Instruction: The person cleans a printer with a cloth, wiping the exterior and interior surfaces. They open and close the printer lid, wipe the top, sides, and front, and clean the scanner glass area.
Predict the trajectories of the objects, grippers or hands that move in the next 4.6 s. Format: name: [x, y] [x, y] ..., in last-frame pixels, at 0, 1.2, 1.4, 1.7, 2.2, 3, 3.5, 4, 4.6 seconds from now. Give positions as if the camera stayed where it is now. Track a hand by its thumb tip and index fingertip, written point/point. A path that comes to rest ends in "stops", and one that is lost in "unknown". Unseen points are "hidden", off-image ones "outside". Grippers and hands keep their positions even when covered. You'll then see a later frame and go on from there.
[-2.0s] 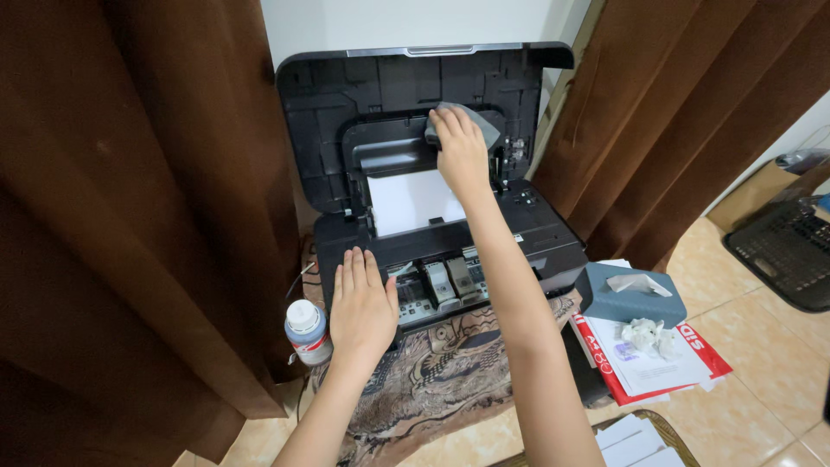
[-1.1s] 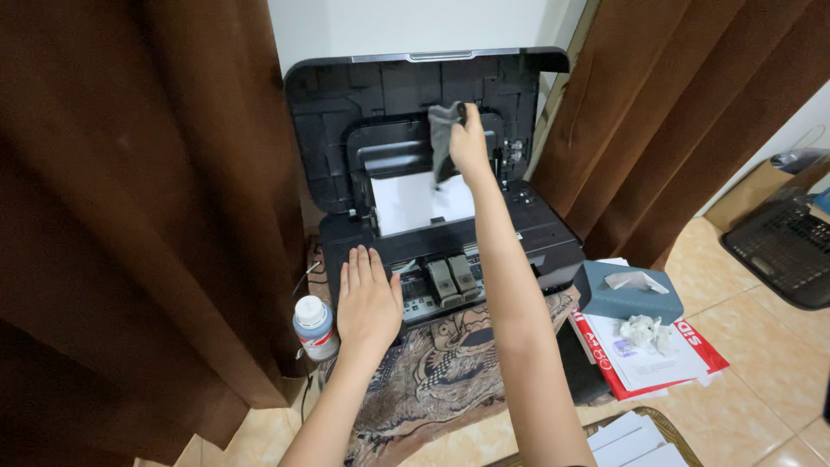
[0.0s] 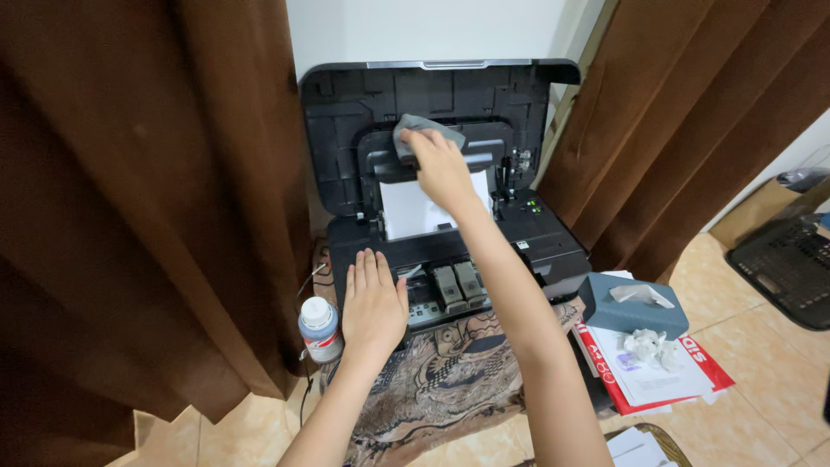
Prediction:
gray cleaning cloth: [425, 135] [486, 130] [497, 144] [573, 145] [556, 128] [617, 280] [594, 335] [576, 338] [595, 224]
black printer lid: [432, 115] [432, 115] [432, 115] [432, 115] [426, 117] [466, 211] [473, 265] [466, 275] [466, 275]
left hand: [403, 279]/[376, 253] [398, 280]/[374, 255] [396, 278]/[377, 251] [349, 203]/[342, 169] [294, 95]/[285, 65] [357, 326]/[332, 276] [388, 395]/[345, 345] [390, 399]/[346, 350] [414, 340]/[409, 299]
right hand: [431, 164]/[413, 138] [487, 153]/[469, 124] [511, 143]/[504, 122] [577, 93]/[596, 74] [563, 77]/[572, 59] [617, 229]/[620, 199] [597, 297]/[600, 269] [577, 300]/[580, 276] [591, 262]/[606, 220]

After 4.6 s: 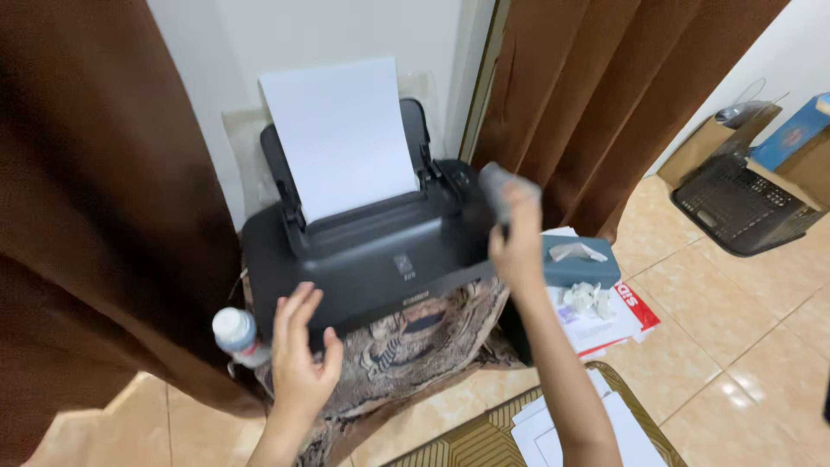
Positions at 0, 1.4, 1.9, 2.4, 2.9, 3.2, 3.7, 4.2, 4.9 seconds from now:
gray cleaning cloth: [503, 195] [498, 209] [498, 208] [494, 210] [475, 169] [471, 166] [467, 166] [495, 202] [468, 182]
left hand: [329, 332]/[315, 295] [386, 254]/[357, 223] [387, 250]/[359, 218] [389, 257]/[359, 224] [393, 253]/[360, 219] [393, 259]/[361, 224] [401, 260]/[366, 223] [400, 263]/[356, 228] [398, 273]/[356, 232]
right hand: [504, 230]/[511, 190] [479, 243]/[474, 203] [481, 241]/[475, 204] [477, 236]/[469, 204] [457, 186]/[457, 158] [454, 183]/[452, 157] [455, 181]/[452, 158] [480, 224]/[473, 194] [457, 197]/[451, 174]

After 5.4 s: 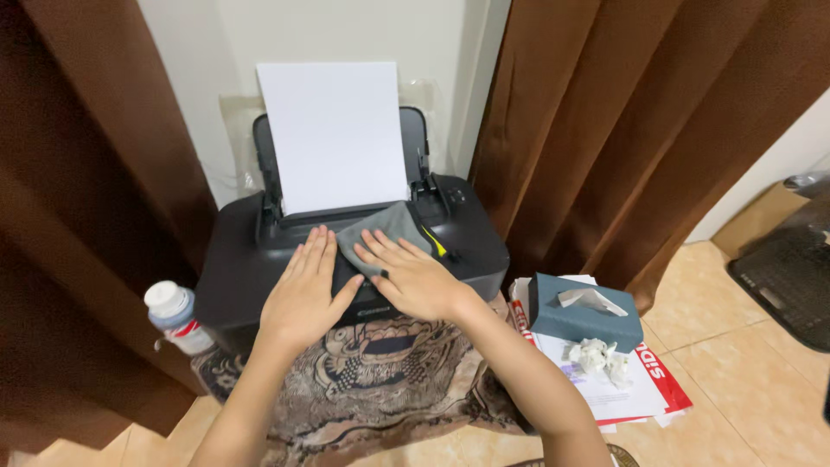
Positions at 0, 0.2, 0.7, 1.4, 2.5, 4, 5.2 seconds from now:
gray cleaning cloth: [385, 243] [411, 242] [401, 258] [233, 215] [256, 202] [318, 294] [503, 273]
left hand: [359, 279]/[325, 231] [360, 283]/[324, 236] [321, 286]/[291, 257] [264, 335]/[230, 302] [266, 343]/[225, 315] [239, 361]/[218, 319] [258, 334]/[231, 313]
right hand: [376, 279]/[359, 245] [402, 278]/[382, 245] [393, 294]/[372, 269] [218, 242]/[196, 224] [234, 227]/[224, 202] [335, 338]/[285, 328] [486, 299]/[486, 275]

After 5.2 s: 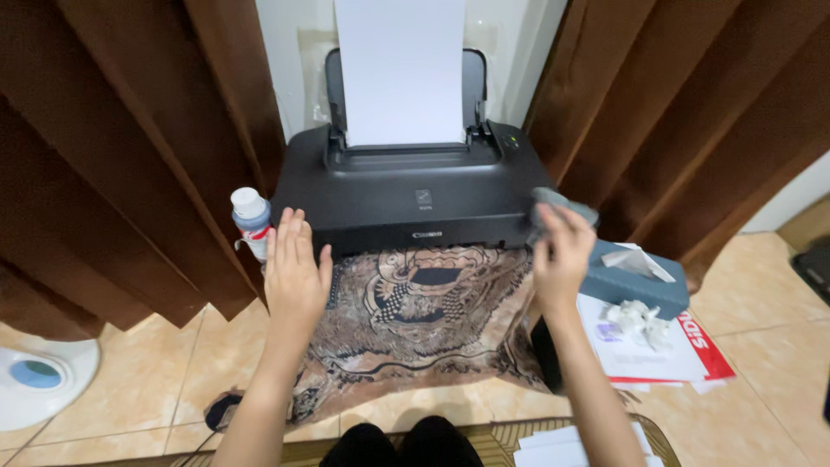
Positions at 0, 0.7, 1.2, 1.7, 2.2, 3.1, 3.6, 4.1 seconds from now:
gray cleaning cloth: [562, 214] [400, 270] [425, 269] [369, 275] [515, 210] [540, 142] [557, 186] [533, 144]
left hand: [326, 246]/[306, 222] [326, 246]/[306, 223] [329, 247]/[310, 223] [318, 251]/[308, 223] [327, 251]/[310, 222] [493, 171]/[477, 142] [494, 176]/[478, 143] [496, 177]/[478, 142]
right hand: [540, 240]/[544, 214] [431, 262]/[426, 257] [454, 259]/[448, 249] [395, 261]/[392, 253] [530, 228]/[538, 206] [522, 143]/[530, 125] [538, 200]/[540, 174] [517, 151]/[517, 129]

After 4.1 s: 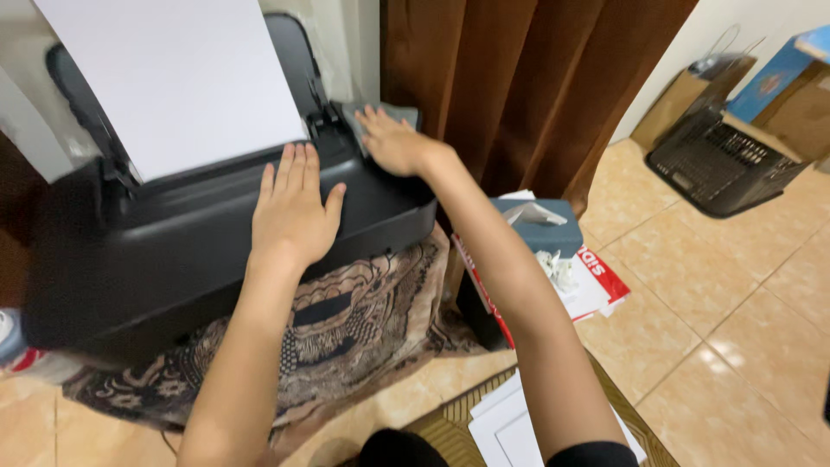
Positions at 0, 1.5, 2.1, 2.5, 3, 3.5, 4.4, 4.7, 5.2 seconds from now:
gray cleaning cloth: [381, 126] [424, 176] [415, 171] [399, 188] [409, 165] [376, 139] [219, 258] [115, 300] [60, 272]
left hand: [340, 186]/[306, 146] [341, 190]/[308, 149] [336, 186]/[324, 154] [356, 184]/[352, 152] [411, 163]/[397, 138] [390, 156]/[379, 128] [219, 310]/[170, 274] [131, 351]/[63, 324] [93, 307]/[21, 288]
right hand: [365, 139]/[359, 111] [435, 209]/[437, 173] [376, 186]/[382, 155] [368, 204]/[370, 175] [417, 157]/[405, 138] [390, 148]/[381, 122] [216, 283]/[181, 250] [117, 329]/[82, 292] [74, 290]/[39, 266]

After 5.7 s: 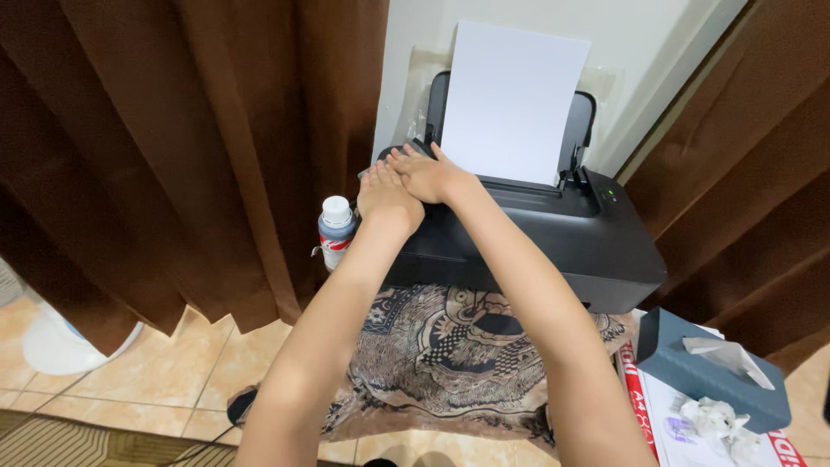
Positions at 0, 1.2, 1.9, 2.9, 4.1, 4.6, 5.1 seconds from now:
gray cleaning cloth: [403, 161] [579, 257] [646, 225] [630, 247] [566, 244] [593, 234] [584, 225]
left hand: [406, 191]/[389, 163] [559, 277]/[554, 243] [638, 244]/[637, 215] [606, 274]/[606, 239] [498, 262]/[584, 248] [463, 257]/[556, 236] [468, 253]/[540, 225]
right hand: [393, 182]/[387, 159] [563, 270]/[564, 235] [640, 233]/[639, 208] [615, 261]/[613, 229] [584, 235]/[573, 228] [615, 219]/[624, 201] [576, 233]/[588, 215]

